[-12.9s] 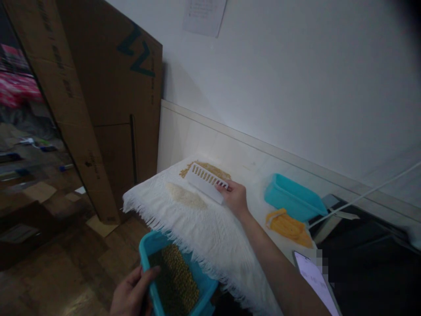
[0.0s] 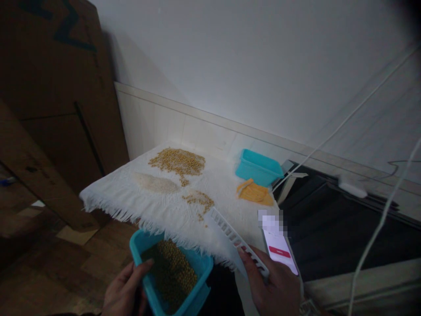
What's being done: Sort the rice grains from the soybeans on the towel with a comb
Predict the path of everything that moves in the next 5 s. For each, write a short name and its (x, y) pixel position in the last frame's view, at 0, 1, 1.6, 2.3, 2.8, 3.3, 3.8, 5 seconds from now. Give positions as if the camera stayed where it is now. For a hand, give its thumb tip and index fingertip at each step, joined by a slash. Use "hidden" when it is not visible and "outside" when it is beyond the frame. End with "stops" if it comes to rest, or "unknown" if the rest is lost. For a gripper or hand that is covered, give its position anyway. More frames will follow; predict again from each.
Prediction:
white plastic comb: (237, 241) (222, 228) (222, 227) (239, 223) (238, 226) (219, 254) (238, 217) (234, 225)
right hand: (245, 255)/(243, 248) (231, 238)/(226, 233) (230, 236)/(225, 232) (247, 234)/(245, 231) (245, 237)/(242, 233) (230, 260)/(223, 251) (246, 224)/(243, 222) (243, 232)/(239, 230)

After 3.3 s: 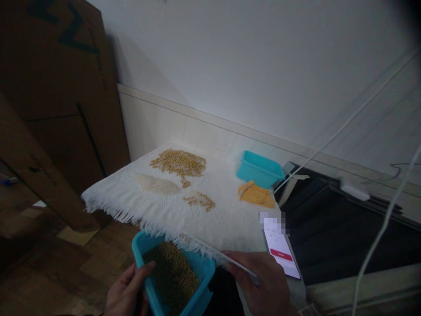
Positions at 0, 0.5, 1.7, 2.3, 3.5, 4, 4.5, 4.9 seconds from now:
white plastic comb: (220, 256) (239, 220) (235, 227) (223, 240) (230, 218) (221, 234) (242, 214) (242, 220)
right hand: (232, 263)/(225, 254) (247, 227)/(244, 225) (244, 235)/(240, 232) (237, 247)/(232, 242) (239, 225)/(234, 224) (230, 243)/(226, 239) (248, 222)/(247, 219) (249, 229)/(246, 227)

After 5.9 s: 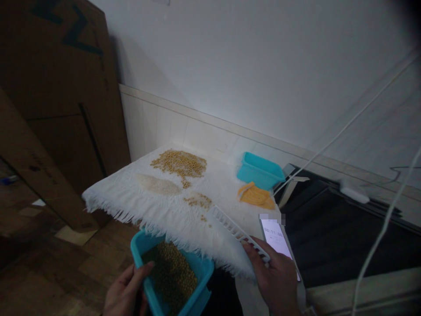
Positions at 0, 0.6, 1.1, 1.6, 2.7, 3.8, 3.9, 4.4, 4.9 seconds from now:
white plastic comb: (239, 234) (225, 241) (243, 220) (236, 221) (227, 227) (228, 218) (228, 219) (225, 215) (223, 221)
right hand: (248, 245)/(244, 241) (233, 256)/(227, 249) (250, 229)/(248, 226) (245, 229)/(242, 227) (235, 233)/(230, 232) (237, 225)/(231, 224) (237, 226)/(233, 223) (236, 222)/(231, 220) (233, 227)/(228, 224)

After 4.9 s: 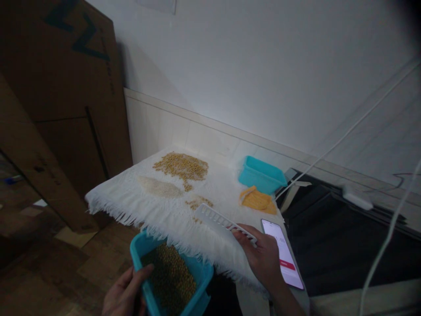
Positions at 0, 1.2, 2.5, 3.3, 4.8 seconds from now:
white plastic comb: (226, 225) (219, 213) (202, 217) (209, 202) (190, 215)
turquoise tub with beans: (172, 276) (170, 274) (160, 270) (158, 269) (148, 265)
left hand: (153, 264)/(151, 275) (151, 262)/(147, 280) (142, 258)/(135, 279) (142, 257)/(135, 274) (130, 255)/(127, 271)
right hand: (237, 231)/(231, 228) (228, 219)/(225, 217) (211, 223)/(207, 221) (217, 207)/(214, 205) (199, 220)/(194, 217)

